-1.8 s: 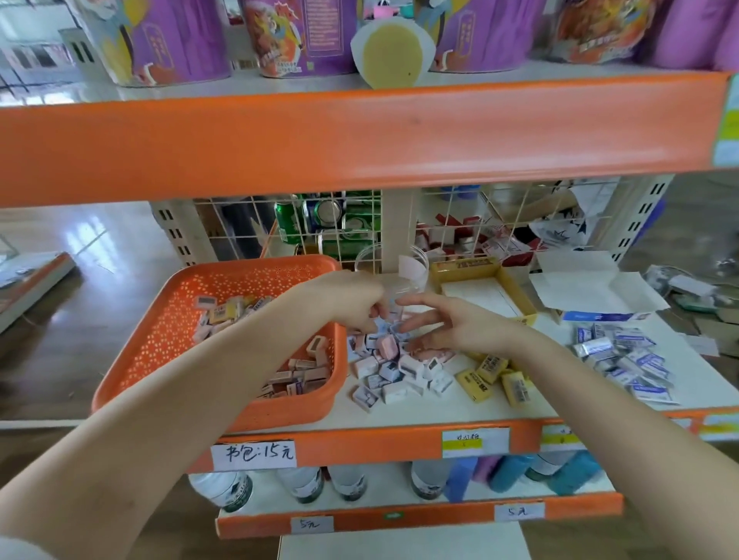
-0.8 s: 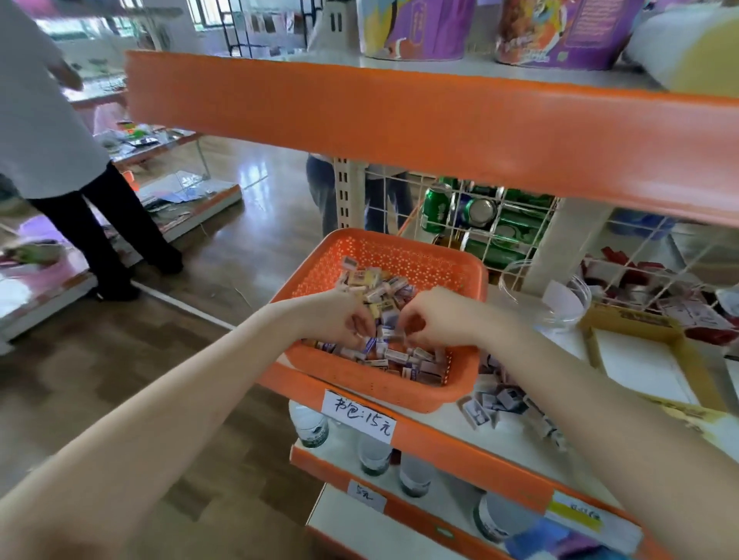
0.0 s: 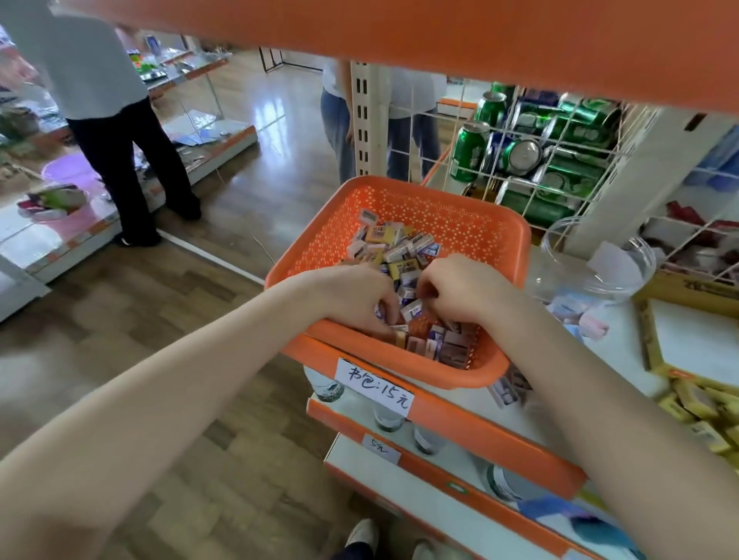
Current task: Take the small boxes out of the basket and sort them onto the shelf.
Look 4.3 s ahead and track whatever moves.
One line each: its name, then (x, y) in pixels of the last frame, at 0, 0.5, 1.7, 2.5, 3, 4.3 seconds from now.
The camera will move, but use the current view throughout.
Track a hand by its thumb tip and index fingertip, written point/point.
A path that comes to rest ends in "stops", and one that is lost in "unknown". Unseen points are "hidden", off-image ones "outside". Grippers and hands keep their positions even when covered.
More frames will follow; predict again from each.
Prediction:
small white and blue box: hidden (384, 312) (625, 297) outside outside hidden
small white and blue box: (412, 309) (415, 297) (712, 280) outside outside hidden
left hand: (397, 330)/(394, 326) (392, 329)/(398, 326) (622, 310)/(628, 282) outside outside (365, 304)/(379, 291)
right hand: (433, 298)/(420, 299) (415, 271)/(414, 262) (710, 290)/(724, 278) outside outside (417, 290)/(401, 287)

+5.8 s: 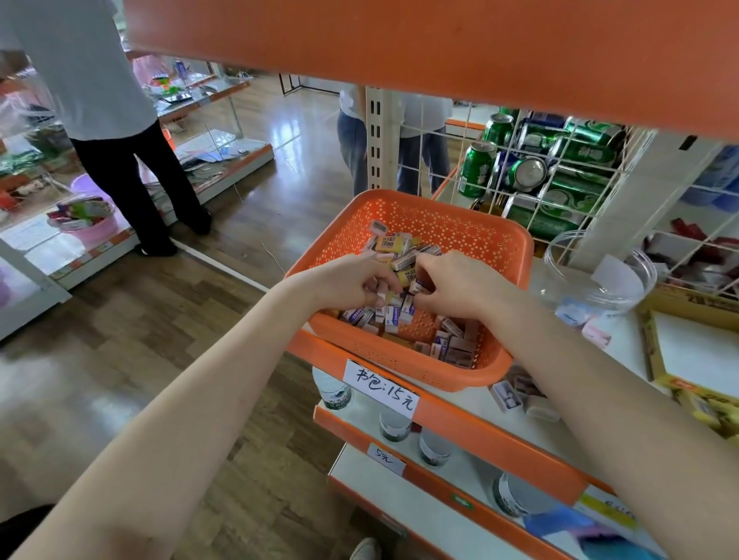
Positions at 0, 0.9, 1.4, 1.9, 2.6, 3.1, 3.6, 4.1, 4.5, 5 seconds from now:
small white and blue box: (380, 289) (497, 256) outside outside hidden hidden hidden hidden hidden hidden
small white and blue box: (418, 289) (563, 253) outside outside hidden hidden hidden hidden hidden hidden
left hand: (383, 301)/(403, 290) (477, 262)/(519, 244) outside outside outside (515, 252)/(539, 251) (371, 283)/(390, 274) (376, 317)/(381, 294) (359, 293)/(376, 289) (357, 281)/(383, 275)
right hand: (412, 295)/(425, 282) (553, 266)/(556, 248) outside outside outside (567, 286)/(555, 267) (428, 285)/(412, 269) (403, 316)/(383, 299) (415, 317)/(383, 306) (413, 319)/(397, 310)

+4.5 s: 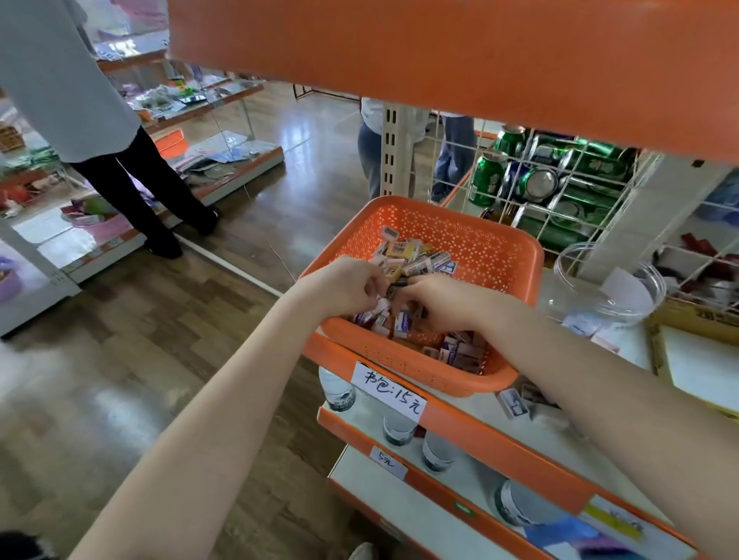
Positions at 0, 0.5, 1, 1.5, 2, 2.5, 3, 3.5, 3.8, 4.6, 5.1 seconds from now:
small white and blue box: hidden (382, 285) (397, 276) (609, 286) outside outside hidden hidden hidden hidden hidden
small white and blue box: (402, 324) (405, 323) (434, 285) (682, 308) outside outside hidden hidden hidden hidden hidden
left hand: (370, 296)/(386, 292) (368, 284)/(394, 279) (407, 281)/(413, 265) (601, 289)/(618, 282) outside outside outside (438, 248)/(445, 247) (367, 260)/(376, 255) (390, 277)/(392, 243) (393, 282)/(394, 239)
right hand: (424, 322)/(392, 310) (422, 323)/(406, 314) (436, 291)/(437, 282) (675, 315)/(677, 301) outside outside outside (495, 283)/(481, 267) (428, 286)/(409, 277) (419, 245)/(411, 220) (412, 277)/(405, 237)

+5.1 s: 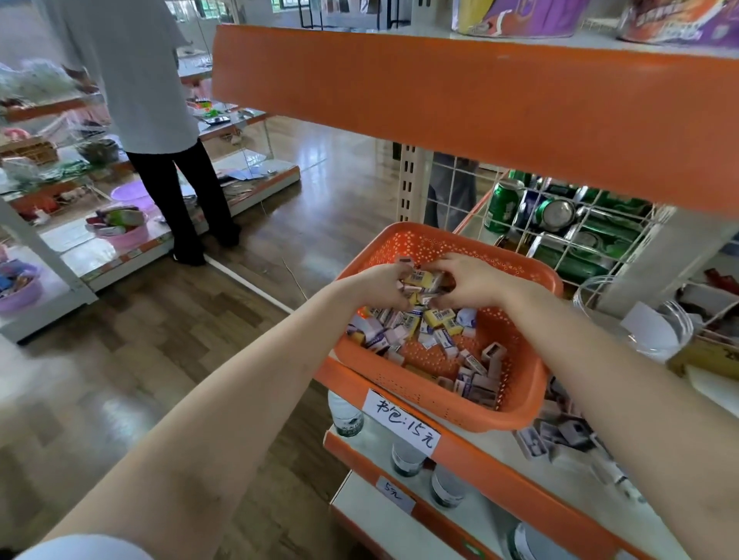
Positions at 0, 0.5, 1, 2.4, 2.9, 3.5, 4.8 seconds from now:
small yellow box: hidden (407, 297) (413, 295) (643, 385) (717, 427) (737, 475) hidden
small yellow box: (421, 279) (426, 288) (434, 277) (714, 374) outside outside hidden
left hand: (408, 308)/(409, 264) (411, 307)/(416, 274) (413, 306)/(413, 284) (634, 379)/(649, 370) (705, 425)/(737, 417) (713, 473)/outside (408, 356)/(419, 351)
right hand: (427, 304)/(420, 262) (433, 296)/(427, 279) (437, 279)/(439, 272) (700, 383)/(707, 373) outside outside (467, 355)/(456, 338)

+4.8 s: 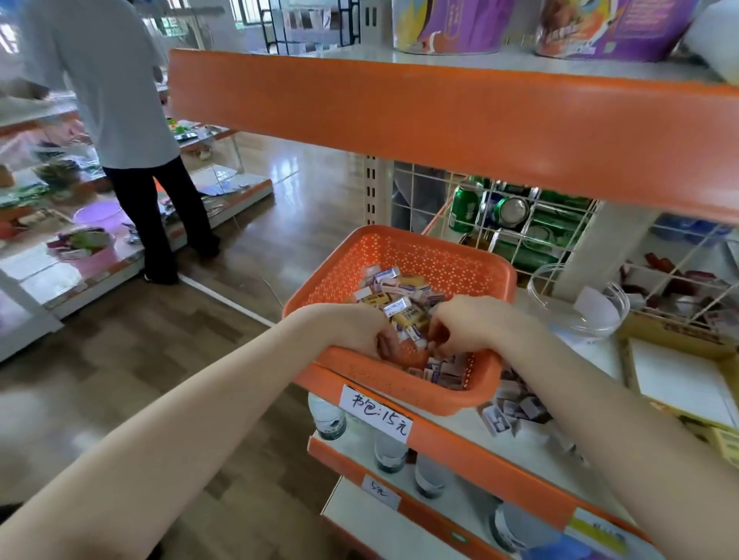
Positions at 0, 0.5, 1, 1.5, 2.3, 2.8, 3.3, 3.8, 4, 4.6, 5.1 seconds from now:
small yellow box: hidden (401, 354) (419, 312) (661, 361) outside (655, 408) (682, 434) (644, 425) (638, 435) (640, 436) (648, 445)
small white and blue box: hidden (433, 340) (458, 293) outside outside hidden hidden hidden hidden hidden hidden
pile of small yellow boxes: (715, 477) (715, 477) (715, 477) (715, 477) (715, 477) (688, 458) (711, 469) (687, 468) (701, 468) (737, 488) (734, 492)
left hand: (380, 351)/(391, 346) (399, 353)/(400, 342) (418, 315)/(418, 312) (665, 358)/(656, 344) outside (671, 429)/(695, 422) (665, 436)/(716, 435) (643, 434)/(675, 424) (635, 438)/(676, 425) (641, 439)/(682, 428) (661, 455)/(697, 436)
right hand: (434, 346)/(424, 331) (435, 341)/(431, 331) (461, 302)/(452, 295) outside/(730, 349) outside (681, 458)/(687, 425) (684, 487)/(671, 441) (674, 439)/outside (678, 458)/(720, 411) (713, 507)/outside (734, 486)/outside

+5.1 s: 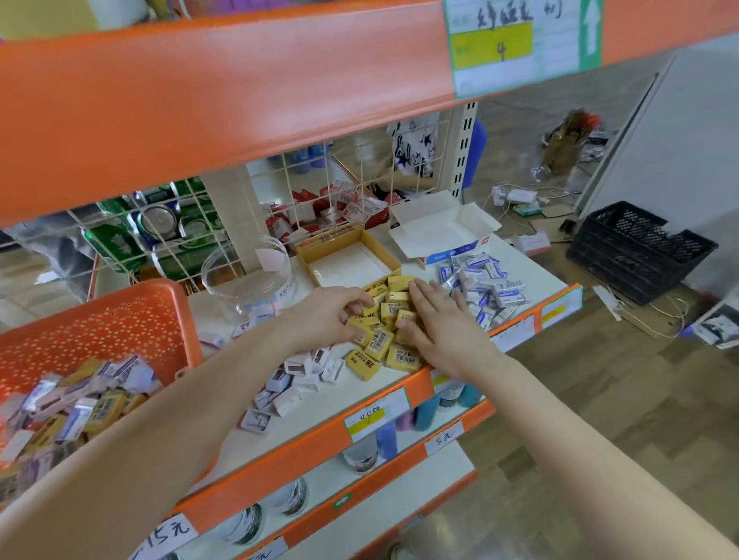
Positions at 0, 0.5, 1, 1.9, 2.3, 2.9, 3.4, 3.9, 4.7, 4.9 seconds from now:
small yellow box: (359, 330) (359, 332) (367, 307) hidden hidden hidden hidden hidden hidden hidden
small yellow box: hidden hidden hidden hidden hidden (93, 409) (85, 409) (77, 393) (74, 384) (66, 387)
left hand: (366, 331)/(373, 301) (366, 330)/(374, 305) (363, 315)/(375, 299) (198, 306)/(217, 293) (12, 441)/(24, 413) (68, 479)/(66, 450) (50, 477)/(64, 459) (31, 475)/(40, 415) (54, 439)/(52, 396) (47, 429)/(56, 406)
right hand: (395, 318)/(410, 278) (451, 281)/(457, 251) (448, 322)/(454, 263) (260, 288)/(240, 270) (89, 385)/(55, 378) (121, 405)/(78, 418) (93, 420)/(69, 402) (79, 406)/(54, 382) (70, 397)/(51, 373) (61, 402)/(50, 372)

